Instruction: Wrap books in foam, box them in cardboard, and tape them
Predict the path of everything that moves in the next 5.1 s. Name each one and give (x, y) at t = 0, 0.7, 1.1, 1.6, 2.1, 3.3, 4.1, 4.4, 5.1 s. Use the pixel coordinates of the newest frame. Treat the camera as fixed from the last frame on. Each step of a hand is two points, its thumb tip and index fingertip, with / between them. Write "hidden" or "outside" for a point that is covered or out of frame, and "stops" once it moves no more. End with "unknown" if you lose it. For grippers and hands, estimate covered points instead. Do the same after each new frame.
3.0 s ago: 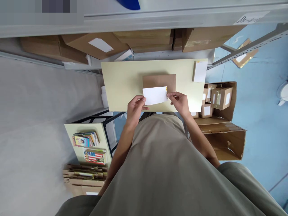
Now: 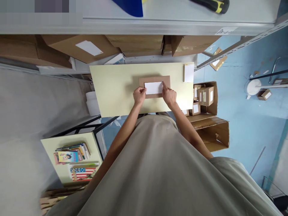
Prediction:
white shipping label: (154, 88) (154, 88) (155, 88) (155, 88) (155, 88) (154, 87) (159, 92) (161, 94) (205, 113)
small brown cardboard box: (154, 87) (154, 87) (154, 87) (154, 87) (154, 87) (155, 87) (160, 97) (160, 104) (203, 121)
left hand: (146, 88)/(146, 90) (146, 88)/(146, 90) (146, 88)/(146, 91) (146, 89)/(146, 91) (146, 89)/(147, 91) (142, 94)/(138, 90) (144, 99)/(140, 95) (148, 109)/(145, 103) (190, 119)/(191, 113)
right hand: (165, 89)/(164, 82) (162, 90)/(162, 81) (158, 100)/(155, 91) (156, 98)/(151, 90) (155, 97)/(148, 87) (168, 97)/(165, 88) (174, 97)/(172, 95) (172, 111)/(172, 106) (210, 129)/(203, 127)

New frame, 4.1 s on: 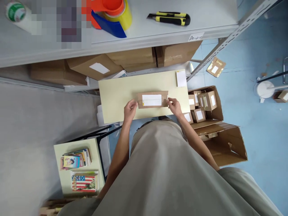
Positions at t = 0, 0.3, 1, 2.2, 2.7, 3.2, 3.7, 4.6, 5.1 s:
white shipping label: (152, 96) (154, 98) (202, 114) (226, 117) hidden hidden hidden hidden hidden
small brown cardboard box: (153, 100) (153, 104) (190, 119) (216, 125) (206, 118) stops
left hand: (138, 103)/(135, 100) (143, 111)/(140, 107) (186, 120)/(186, 114) (230, 133)/(227, 132) (231, 130)/(229, 127) (199, 120)/(198, 111) (119, 139)/(112, 131) (71, 180)/(72, 180) (72, 170)/(71, 170)
right hand: (166, 99)/(166, 99) (165, 113)/(167, 108) (210, 130)/(204, 131) (235, 121)/(236, 121) (239, 116)/(240, 116) (212, 104)/(211, 104) (119, 131)/(122, 125) (73, 161)/(75, 159) (76, 160)/(77, 158)

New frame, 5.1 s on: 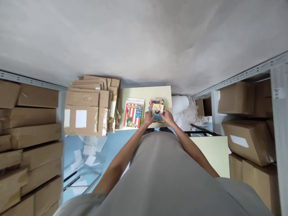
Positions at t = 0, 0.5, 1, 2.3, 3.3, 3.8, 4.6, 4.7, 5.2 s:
small blue and yellow children's book: (157, 112) (163, 114) (184, 147) (242, 200) (245, 195) (263, 204) outside outside outside
left hand: (156, 117)/(154, 111) (157, 118)/(158, 108) (184, 143)/(181, 141) (245, 204)/(232, 190) (249, 201)/(233, 187) (257, 215)/(250, 202) outside outside outside/(266, 214)
right hand: (161, 114)/(162, 114) (164, 119)/(164, 117) (195, 150)/(201, 146) outside/(239, 211) outside/(246, 198) outside/(259, 200) outside outside outside

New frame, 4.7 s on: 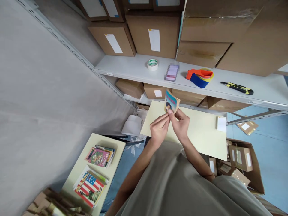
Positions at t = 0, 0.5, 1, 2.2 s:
small blue and yellow children's book: (171, 103) (166, 111) (160, 118) (158, 115)
left hand: (170, 118)/(174, 115) (158, 112)/(159, 111) (151, 114)/(153, 118) (154, 120)/(154, 117)
right hand: (170, 111)/(168, 111) (170, 112)/(168, 115) (169, 115)/(167, 119) (165, 118)/(164, 116)

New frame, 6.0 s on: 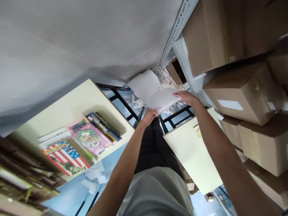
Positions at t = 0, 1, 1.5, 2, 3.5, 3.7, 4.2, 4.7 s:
small blue and yellow children's book: (198, 130) (198, 130) (198, 130) (198, 130) (201, 123) (199, 122) (223, 141) (209, 169)
white foam sheet: (162, 100) hidden (233, 170) (207, 162) (201, 156) stops
left hand: (158, 112)/(161, 110) outside/(267, 188) (220, 186)/(218, 186) (197, 164)/(203, 162) (198, 121)/(198, 116) (198, 121)/(197, 116) (218, 138)/(218, 137) (210, 166)/(205, 162)

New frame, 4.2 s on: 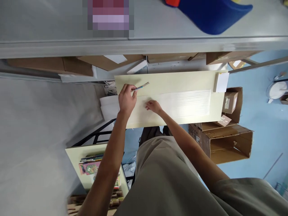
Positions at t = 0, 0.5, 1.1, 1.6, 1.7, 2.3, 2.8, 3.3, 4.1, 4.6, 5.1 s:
small blue and yellow children's book: (141, 87) (189, 104) (188, 103) (188, 102) (187, 102) (187, 100) (187, 102) (187, 101) (182, 104) stops
white foam sheet: (166, 107) (166, 107) (163, 107) (164, 107) (163, 107) (156, 106) (156, 106) (157, 105) (152, 104) (152, 104) (155, 109)
left hand: (136, 91)/(135, 90) (187, 101)/(182, 103) (184, 102)/(182, 103) (183, 101)/(181, 102) (182, 102)/(181, 101) (182, 102)/(181, 102) (181, 102)/(181, 101) (196, 107)/(191, 104) (180, 112)/(181, 111) (181, 111)/(183, 114) (174, 110)/(177, 107)
right hand: (144, 103)/(146, 106) (195, 102)/(192, 105) (203, 101)/(202, 102) (202, 101)/(202, 105) (198, 102)/(198, 105) (184, 108)/(183, 106) (190, 96)/(192, 101) (191, 97)/(191, 98) (178, 92)/(181, 90) (176, 92)/(178, 91) (176, 109)/(173, 107)

